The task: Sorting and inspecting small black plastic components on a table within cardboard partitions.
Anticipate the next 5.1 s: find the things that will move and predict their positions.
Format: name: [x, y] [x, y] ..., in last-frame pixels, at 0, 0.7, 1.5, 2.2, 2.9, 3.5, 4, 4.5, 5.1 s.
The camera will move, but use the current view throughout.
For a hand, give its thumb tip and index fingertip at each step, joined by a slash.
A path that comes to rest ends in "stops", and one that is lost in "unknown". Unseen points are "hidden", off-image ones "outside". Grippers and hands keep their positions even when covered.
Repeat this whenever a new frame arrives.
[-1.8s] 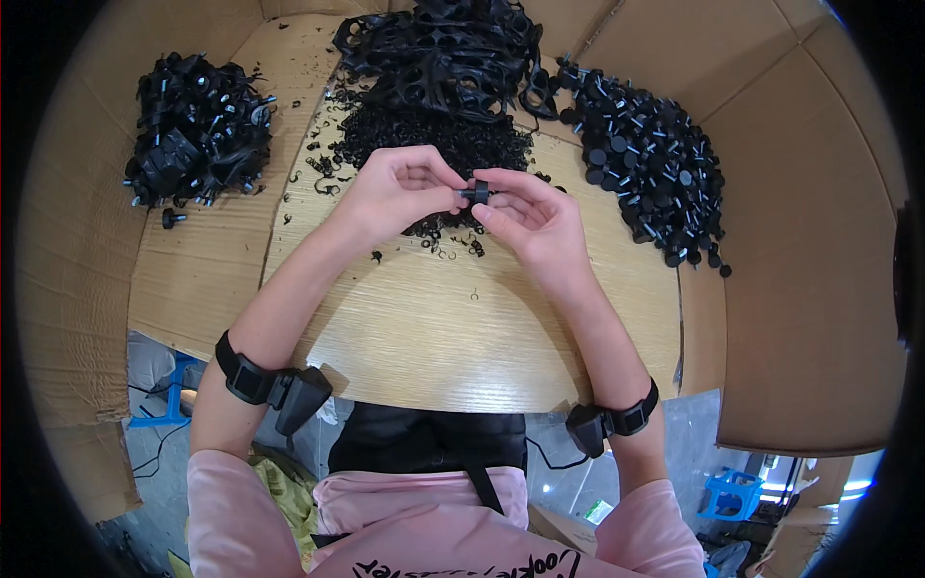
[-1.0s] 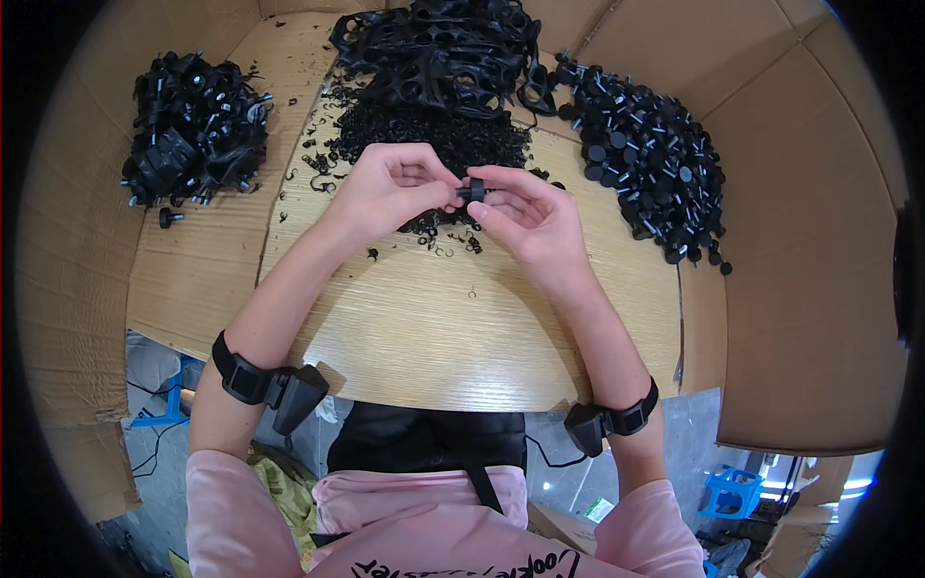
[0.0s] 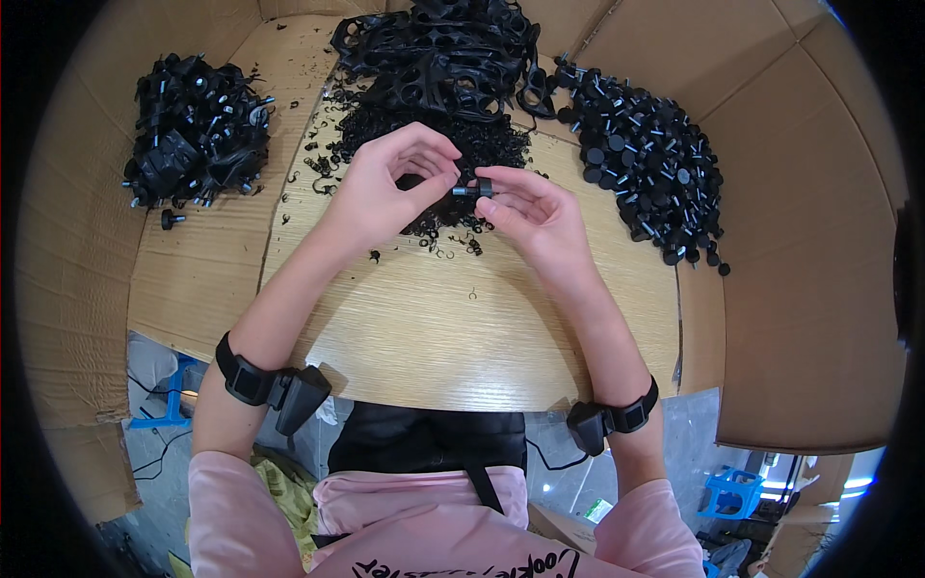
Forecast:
black knob with threaded stud: [477, 189] [474, 191] [496, 172] [546, 155] [477, 191] [475, 204] [483, 201] [549, 174] [551, 178]
left hand: [451, 185]/[457, 166] [440, 161]/[438, 144] [417, 162]/[422, 156] [429, 151]/[430, 137] [461, 173]/[461, 165] [456, 156]/[452, 146] [466, 179]/[464, 171] [427, 152]/[429, 143] [401, 140]/[400, 126]
right hand: [481, 208]/[479, 174] [478, 212]/[479, 179] [500, 193]/[503, 162] [550, 172]/[558, 144] [492, 204]/[480, 175] [490, 213]/[473, 188] [484, 212]/[479, 186] [568, 178]/[570, 154] [559, 192]/[558, 173]

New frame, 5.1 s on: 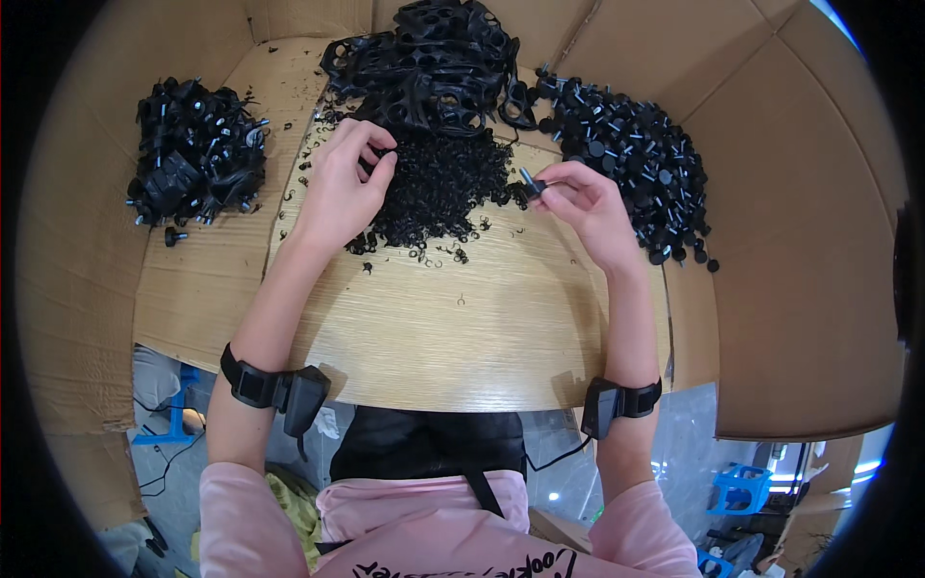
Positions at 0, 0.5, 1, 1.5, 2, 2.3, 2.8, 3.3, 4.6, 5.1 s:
black knob with threaded stud: [532, 186] [556, 225] [574, 162] hidden hidden hidden hidden hidden hidden hidden
black rubber molding sheet with knobs: hidden hidden [212, 135] [226, 140] [394, 92] [477, 197] [438, 190] [435, 125] [471, 234] [456, 231]
black knob with threaded stud: hidden hidden hidden hidden hidden hidden hidden hidden [475, 202] [495, 181]
left hand: [389, 157]/[387, 144] [407, 191]/[407, 181] [305, 174]/[304, 130] [249, 169]/[241, 153] [342, 53]/[351, 63] [438, 166]/[432, 166] [392, 147]/[390, 123] [375, 71]/[369, 71] [445, 205]/[448, 204] [437, 189]/[435, 193]
right hand: [540, 199]/[538, 181] [577, 209]/[569, 195] [552, 187]/[577, 140] [534, 192]/[544, 153] [511, 188]/[522, 150] [473, 215]/[487, 156] [463, 238]/[471, 171] [476, 205]/[462, 211] [475, 211]/[474, 189] [511, 180]/[493, 169]

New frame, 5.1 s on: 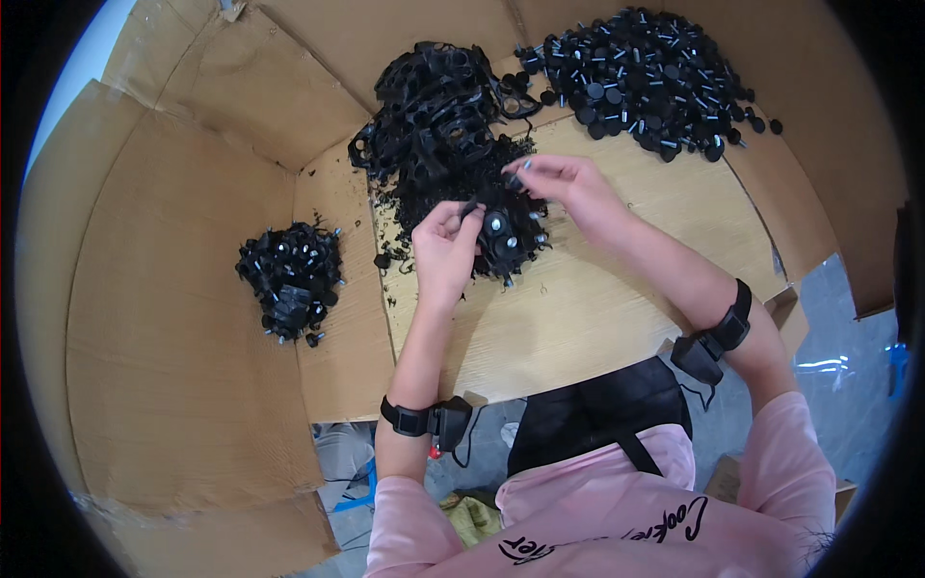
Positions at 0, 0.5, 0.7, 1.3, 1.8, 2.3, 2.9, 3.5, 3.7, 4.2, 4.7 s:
black rubber molding sheet with knobs: [500, 238] [498, 234] [502, 237] [496, 230] [493, 238] [489, 235] [481, 228] [486, 232] [484, 232] [458, 218] [476, 227]
black knob with threaded stud: hidden [495, 210] [500, 218] [551, 132] [575, 150] [598, 168] stops
black knob with threaded stud: hidden hidden hidden hidden hidden hidden [492, 220] [502, 226] [501, 222] [529, 171] hidden
black knob with threaded stud: hidden hidden hidden hidden hidden hidden hidden hidden hidden [476, 212] [508, 221]
left hand: [479, 210]/[481, 213] [489, 214]/[487, 203] [498, 224]/[491, 208] [473, 218]/[474, 207] [487, 229]/[479, 217] [481, 225]/[468, 210] [469, 221]/[457, 201] [484, 240]/[470, 198] [484, 238]/[468, 200] [443, 224]/[434, 203] [482, 231]/[473, 210]
right hand: [524, 172]/[510, 171] [510, 212]/[505, 201] [510, 217]/[506, 206] [554, 134]/[544, 132] [510, 216]/[506, 208] [511, 202]/[505, 199] [510, 228]/[498, 197] [507, 238]/[505, 225] [504, 233]/[504, 223] [528, 179]/[521, 168] [512, 233]/[508, 219]

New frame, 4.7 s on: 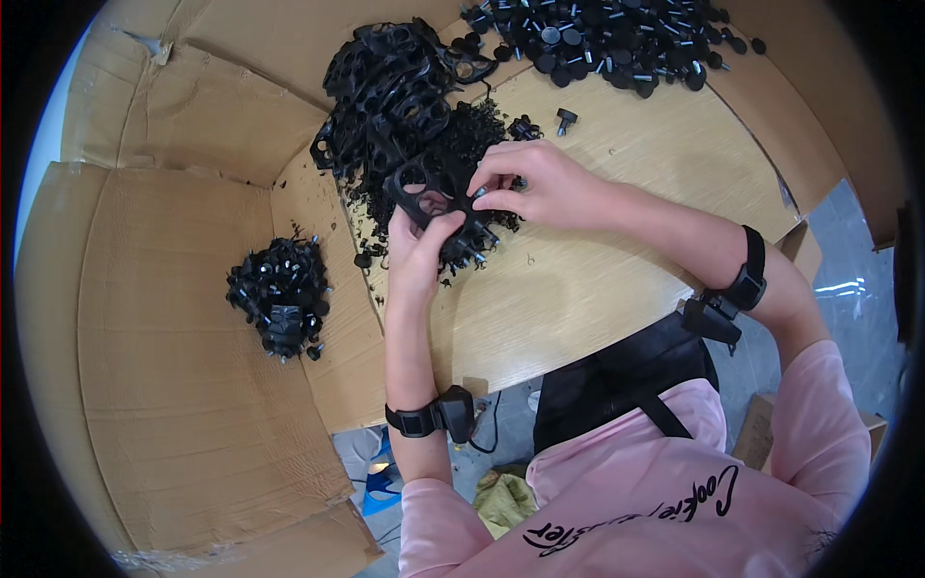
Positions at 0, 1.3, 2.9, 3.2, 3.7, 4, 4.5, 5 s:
black rubber molding sheet with knobs: [447, 210] [435, 218] [437, 218] [425, 220] [445, 207] [440, 212] [444, 217] [447, 209]
black knob with threaded stud: hidden hidden [459, 221] [440, 216] [479, 198] [475, 202] hidden hidden
left hand: [454, 213]/[441, 191] [422, 203]/[406, 200] [441, 208]/[448, 212] [420, 200]/[428, 196] [452, 217]/[451, 204] [461, 215]/[459, 219] [416, 212]/[422, 204] [459, 219]/[447, 201]
right hand: [485, 209]/[479, 194] [488, 150]/[482, 125] [482, 139]/[482, 144] [490, 155]/[481, 129] [488, 205]/[480, 192] [482, 209]/[476, 198] [497, 187]/[485, 157] [489, 202]/[481, 192]

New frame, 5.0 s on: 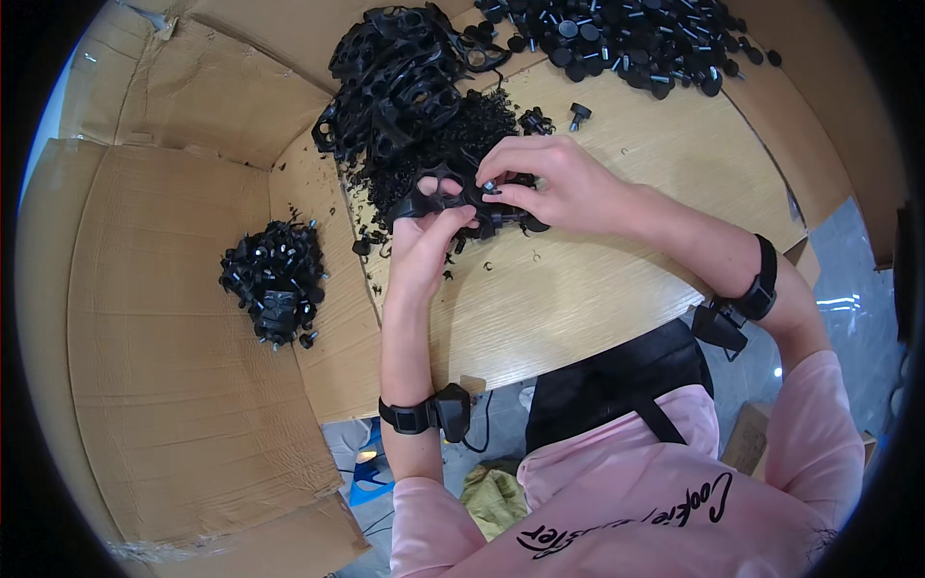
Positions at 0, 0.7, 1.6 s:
black knob with threaded stud: [488, 189] [488, 165] hidden
black knob with threaded stud: hidden [474, 216] [489, 183]
left hand: [467, 209]/[455, 189] [446, 202]/[438, 192] [486, 207]/[477, 193]
right hand: [500, 194]/[492, 182] [496, 163]/[494, 159] [500, 184]/[495, 176]

